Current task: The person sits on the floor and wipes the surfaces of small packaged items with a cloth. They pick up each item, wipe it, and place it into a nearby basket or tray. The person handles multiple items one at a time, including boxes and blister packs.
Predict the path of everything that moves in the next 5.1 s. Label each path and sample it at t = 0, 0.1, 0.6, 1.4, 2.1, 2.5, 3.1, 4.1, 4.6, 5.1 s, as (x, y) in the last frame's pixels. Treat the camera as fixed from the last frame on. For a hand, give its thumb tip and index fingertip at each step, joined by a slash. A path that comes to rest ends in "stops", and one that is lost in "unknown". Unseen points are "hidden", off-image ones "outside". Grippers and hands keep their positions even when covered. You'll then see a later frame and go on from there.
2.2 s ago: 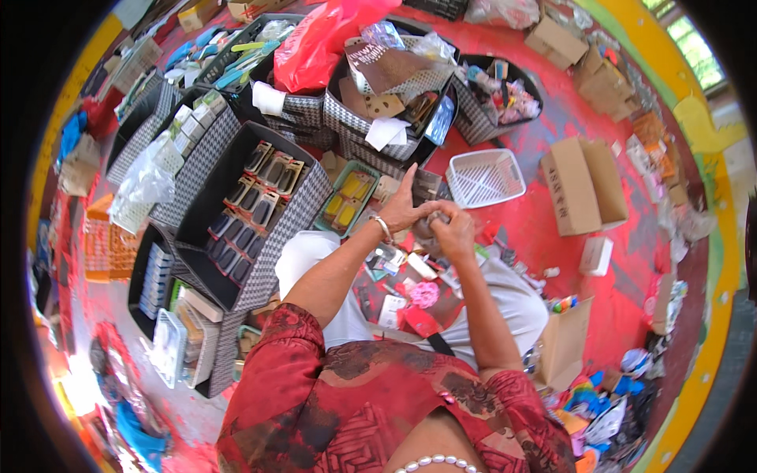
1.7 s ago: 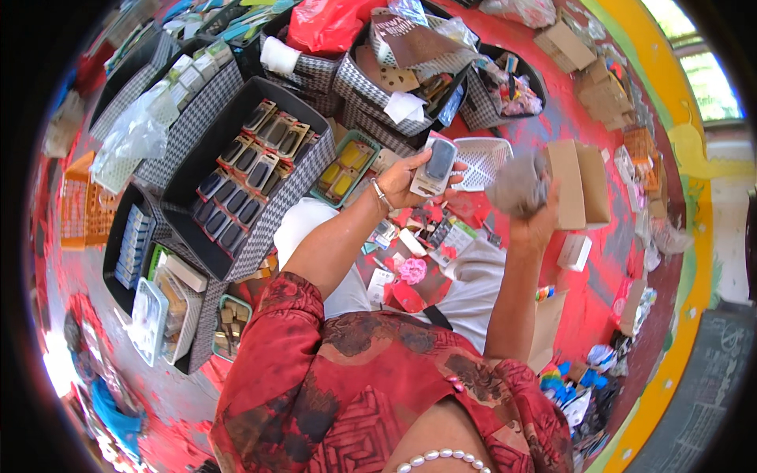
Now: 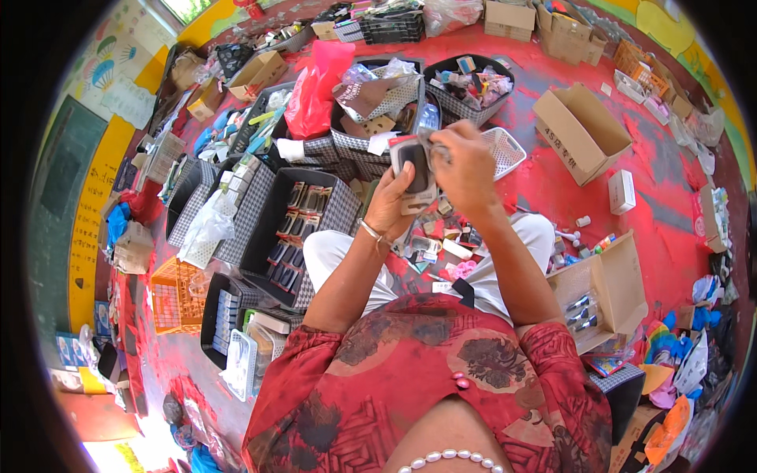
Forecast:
blister pack with dark oval item: (413, 169) (405, 165) (422, 175) (420, 192) (416, 185) (413, 181) (418, 176) (390, 152) (423, 184) (418, 165)
grey cloth: (440, 154) (432, 174) (440, 159) (428, 197) (460, 151) (480, 123) (449, 146) (454, 183) (480, 182) (479, 127)
left hand: (401, 160)/(415, 154) (395, 153)/(412, 144) (436, 200)/(442, 169) (440, 215)/(446, 195) (402, 162)/(429, 168) (392, 168)/(428, 162) (421, 189)/(422, 166) (376, 152)/(402, 139) (408, 180)/(421, 157) (410, 172)/(415, 150)
right hand: (442, 152)/(446, 140) (433, 183)/(431, 171) (457, 168)/(451, 159) (437, 184)/(434, 180) (423, 201)/(421, 193) (478, 123)/(479, 112) (452, 148)/(450, 134) (451, 161)/(452, 159) (460, 163)/(460, 158) (475, 106)/(477, 99)

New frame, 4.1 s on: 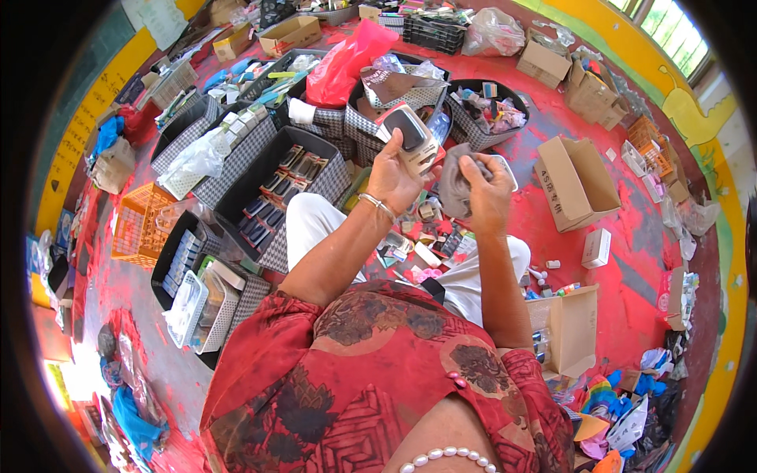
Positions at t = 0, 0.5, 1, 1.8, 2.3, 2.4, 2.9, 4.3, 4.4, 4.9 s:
blister pack with dark oval item: (408, 135) (430, 172) (431, 154) (404, 147) (417, 158) (413, 155) (433, 148) (390, 146) (387, 147) (401, 139)
grey cloth: (457, 181) (481, 187) (499, 136) (430, 147) (444, 151) (447, 172) (457, 180) (381, 200) (428, 165) (383, 187)
left hand: (396, 131)/(423, 127) (422, 161)/(435, 148) (422, 157)/(431, 141) (411, 156)/(420, 138) (413, 159)/(420, 146) (403, 154)/(411, 141) (410, 151)/(414, 135) (376, 137)/(405, 129) (377, 135)/(403, 124) (376, 139)/(407, 133)
right hand: (461, 161)/(462, 160) (469, 164)/(469, 161) (502, 118)/(505, 112) (433, 147)/(436, 134) (453, 144)/(455, 134) (453, 163)/(452, 155) (462, 146)/(463, 154) (387, 179)/(390, 175) (432, 143)/(434, 143) (390, 166)/(390, 162)

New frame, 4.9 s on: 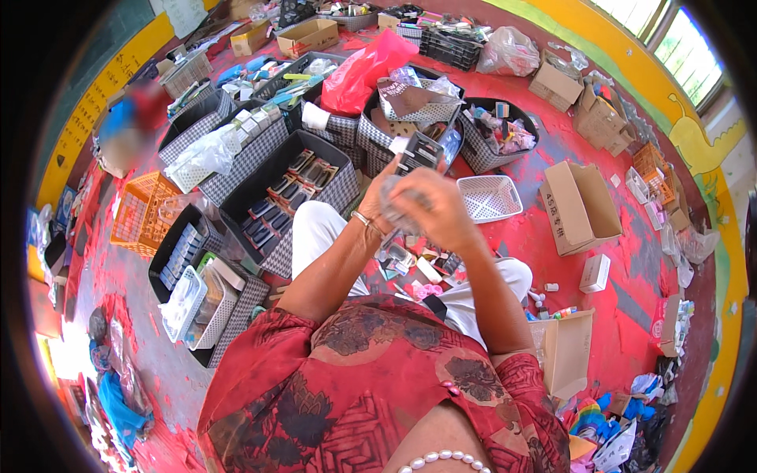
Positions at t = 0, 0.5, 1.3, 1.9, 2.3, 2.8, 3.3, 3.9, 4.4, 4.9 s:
blister pack with dark oval item: (419, 157) (416, 181) (439, 168) (437, 164) (430, 160) (441, 166) (412, 171) (441, 174) (436, 189) (419, 174)
grey cloth: (400, 206) (461, 171) (476, 205) (479, 166) (461, 162) (440, 159) (427, 169) (472, 206) (491, 184) (450, 207)
left hand: (395, 155)/(425, 152) (403, 160)/(428, 159) (423, 163)/(433, 151) (443, 181)/(440, 168) (436, 174)/(433, 165) (416, 156)/(429, 161) (429, 169)/(435, 166) (423, 167)/(431, 169) (438, 170)/(449, 181) (416, 154)/(429, 164)
right hand: (408, 185)/(408, 180) (468, 149)/(465, 151) (476, 181)/(477, 178) (479, 152)/(479, 149) (468, 152)/(472, 149) (437, 179)/(437, 169) (445, 162)/(448, 157) (480, 170)/(474, 174) (496, 144)/(491, 153) (441, 208)/(444, 204)

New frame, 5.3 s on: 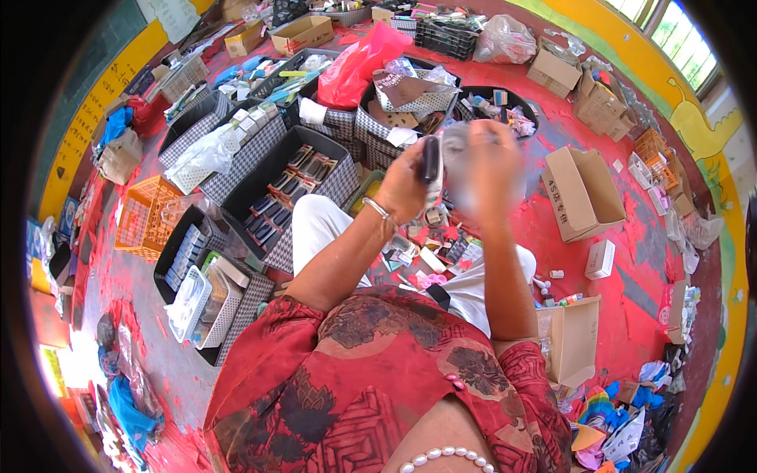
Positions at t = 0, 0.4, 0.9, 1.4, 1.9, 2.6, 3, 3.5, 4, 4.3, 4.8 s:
blister pack with dark oval item: (432, 166) (419, 176) (408, 169) (392, 161) (450, 154) (419, 162) (426, 175) (273, 166) (305, 173) (306, 165) (307, 160)
grey cloth: (459, 154) (433, 141) (479, 138) (478, 161) (469, 191) (471, 168) (465, 204) (460, 198) (466, 218) (461, 220) (459, 223)
left hand: (423, 139)/(447, 144) (409, 137)/(435, 140) (399, 144)/(425, 137) (382, 140)/(405, 132) (407, 143)/(431, 153) (424, 170)/(425, 161) (426, 180)/(428, 175) (274, 173)/(272, 173) (304, 179)/(302, 180) (307, 168)/(307, 176) (300, 177)/(295, 180)
right hand: (479, 128)/(479, 127) (437, 124)/(443, 124) (489, 111)/(486, 111) (476, 138)/(475, 133) (484, 145)/(473, 153) (471, 134)/(475, 128) (458, 166)/(454, 171) (459, 166)/(454, 173) (463, 190)/(461, 199) (459, 193)/(457, 202) (460, 198)/(456, 204)

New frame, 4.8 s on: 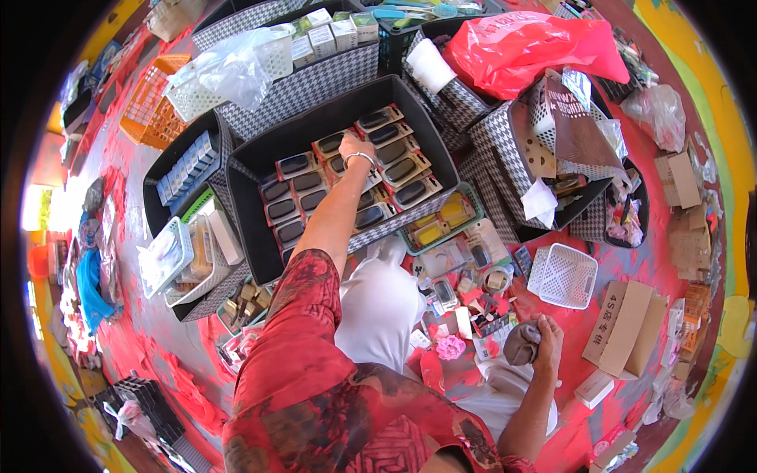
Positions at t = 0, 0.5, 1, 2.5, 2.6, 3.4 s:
grey cloth: (522, 343) (575, 342) (519, 304) (549, 342) (545, 343) (536, 344)
left hand: (367, 141)/(358, 140) (478, 170)/(482, 135) (526, 285)/(528, 297) (554, 329)/(554, 315) (551, 329)/(548, 313) (527, 369)/(505, 360)
right hand: (543, 316)/(534, 318) (603, 337)/(597, 335) (516, 313)/(531, 302) (571, 351)/(567, 314) (564, 346)/(562, 317) (556, 327)/(546, 317)

